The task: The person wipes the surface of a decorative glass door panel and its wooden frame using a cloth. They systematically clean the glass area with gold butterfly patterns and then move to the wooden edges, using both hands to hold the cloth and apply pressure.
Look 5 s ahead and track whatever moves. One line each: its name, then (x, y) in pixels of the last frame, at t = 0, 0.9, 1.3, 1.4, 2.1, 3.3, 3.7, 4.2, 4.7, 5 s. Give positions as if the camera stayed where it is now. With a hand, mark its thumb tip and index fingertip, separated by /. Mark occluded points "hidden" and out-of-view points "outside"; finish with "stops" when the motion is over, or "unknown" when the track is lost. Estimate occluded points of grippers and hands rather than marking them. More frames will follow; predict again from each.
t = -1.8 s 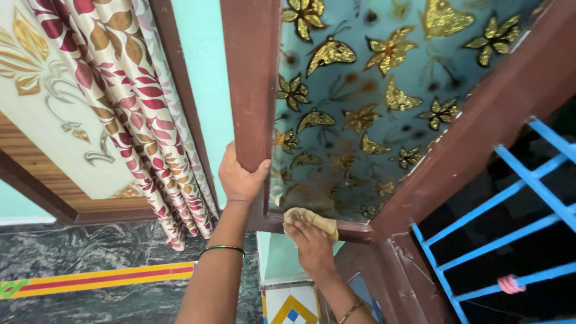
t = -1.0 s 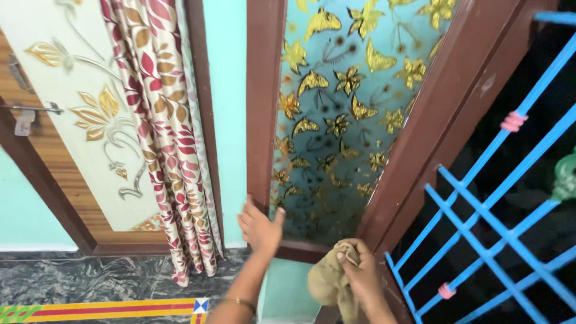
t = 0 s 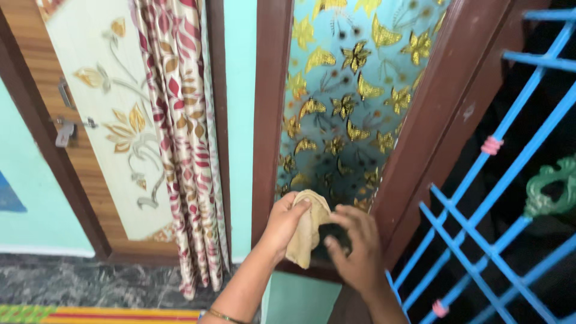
beige cleaning cloth: (307, 225) (323, 140) (334, 9) outside outside outside outside outside outside outside
left hand: (308, 199)/(312, 201) (286, 110)/(289, 107) (267, 28)/(253, 5) (276, 16)/outside outside outside outside outside outside outside
right hand: (330, 236)/(335, 211) (328, 128)/(330, 105) outside outside outside outside outside outside outside outside

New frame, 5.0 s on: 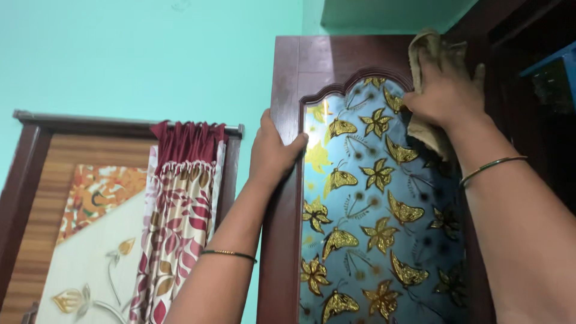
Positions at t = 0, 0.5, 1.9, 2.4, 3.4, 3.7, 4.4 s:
beige cleaning cloth: (430, 90) (415, 93) (398, 73) (463, 83) (471, 108) (456, 87) (343, 97)
left hand: (305, 142)/(268, 115) (309, 152)/(269, 121) (304, 157)/(268, 129) (303, 156)/(266, 129) (304, 165)/(270, 132) (305, 169)/(272, 132) (306, 183)/(264, 150)
right hand: (405, 101)/(422, 53) (397, 111)/(402, 60) (388, 75)/(389, 34) (446, 78)/(454, 49) (460, 99)/(464, 70) (438, 87)/(443, 54) (340, 111)/(328, 79)

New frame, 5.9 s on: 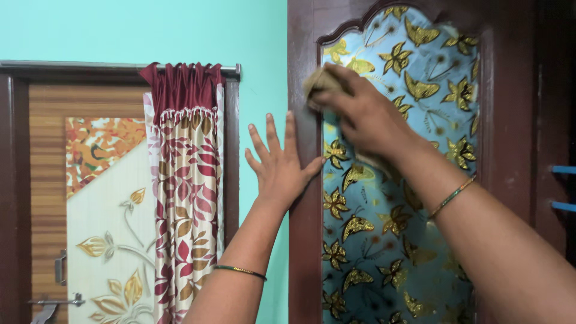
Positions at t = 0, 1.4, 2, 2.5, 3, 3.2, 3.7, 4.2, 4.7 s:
beige cleaning cloth: (331, 99) (358, 23) (309, 12) (309, 66) (341, 133) (349, 161) (314, 222) (315, 208) (316, 179)
left hand: (322, 161)/(287, 113) (324, 176)/(291, 97) (318, 149)/(282, 98) (312, 156)/(270, 116) (312, 156)/(264, 116) (307, 151)/(258, 109) (311, 152)/(270, 112) (294, 145)/(295, 166) (293, 113)/(302, 127)
right hand: (344, 119)/(317, 100) outside (291, 28)/(285, 12) (287, 80)/(280, 64) (284, 140)/(275, 125) (295, 167)/(279, 149) (305, 148)/(292, 141) (329, 136)/(330, 113) (320, 154)/(316, 128)

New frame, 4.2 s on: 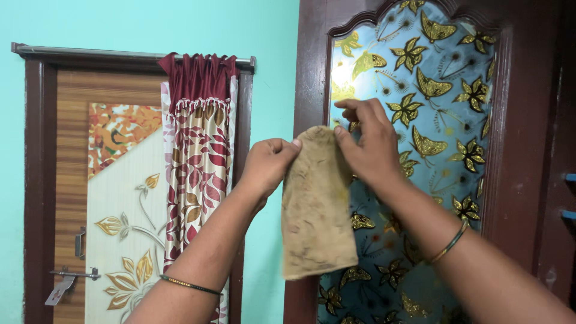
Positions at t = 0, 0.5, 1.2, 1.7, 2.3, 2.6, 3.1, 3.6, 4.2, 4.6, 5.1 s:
beige cleaning cloth: (317, 202) (319, 174) (387, 31) (370, 7) (328, 33) (329, 37) (371, 38) (431, 37) (501, 43) (488, 61) (426, 38)
left hand: (299, 141)/(300, 161) (299, 110)/(308, 123) (335, 100)/(281, 53) (332, 99)/(295, 69) (331, 100)/(296, 69) (330, 99)/(295, 68) (329, 99)/(294, 69) (328, 99)/(291, 66) (326, 100)/(287, 66) (326, 134)/(299, 91) (327, 153)/(297, 109)
right hand: (333, 133)/(335, 111) (323, 150)/(320, 125) outside outside (317, 50)/(288, 29) (318, 43)/(287, 34) outside outside (515, 20)/outside (494, 38)/outside (412, 34)/outside

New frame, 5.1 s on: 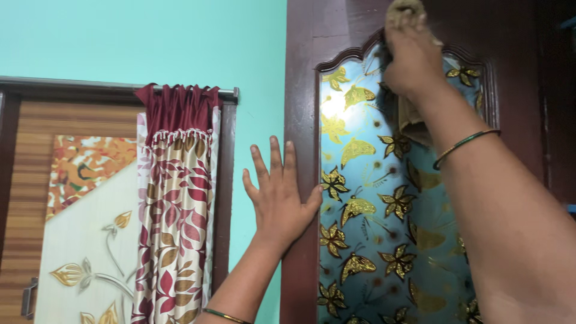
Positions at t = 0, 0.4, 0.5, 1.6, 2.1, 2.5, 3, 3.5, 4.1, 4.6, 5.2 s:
beige cleaning cloth: (410, 72) (354, 57) (341, 62) (333, 95) (337, 99) (327, 94) (313, 89) (303, 144) (302, 188) (303, 227) (343, 315)
left hand: (319, 188)/(286, 142) (320, 188)/(280, 141) (320, 188)/(278, 140) (321, 190)/(268, 142) (325, 192)/(274, 139) (324, 197)/(276, 141) (320, 203)/(270, 157) (318, 231)/(266, 190) (280, 247)/(232, 212) (274, 214)/(234, 186) (293, 208)/(260, 177)
right hand: (397, 68)/(390, 17) (352, 74)/(332, 33) (341, 80)/(320, 39) (328, 72)/(307, 47) (308, 65)/(303, 25) unknown

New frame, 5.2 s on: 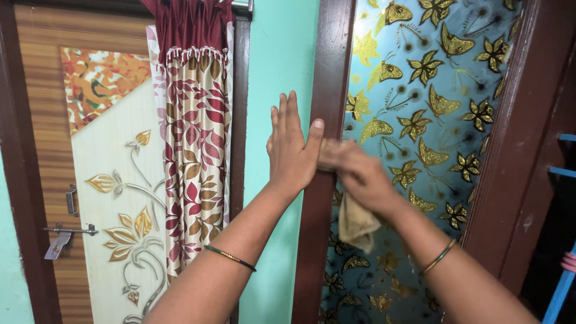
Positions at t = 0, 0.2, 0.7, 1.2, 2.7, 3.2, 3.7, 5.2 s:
beige cleaning cloth: (356, 207) (355, 145) (364, 59) (353, 69) (331, 73) (329, 92) (325, 114) (321, 169)
left hand: (322, 122)/(291, 94) (334, 149)/(293, 112) (333, 174)/(292, 126) (336, 173)/(298, 130) (334, 67)/(311, 36) (326, 77)/(308, 55) (321, 116)/(307, 93) (314, 174)/(303, 151)
right hand: (347, 172)/(324, 156) (367, 106)/(350, 82) outside (323, 35)/outside (325, 71)/(332, 50) (335, 75)/(336, 73) (330, 100)/(332, 92) (324, 163)/(319, 161)

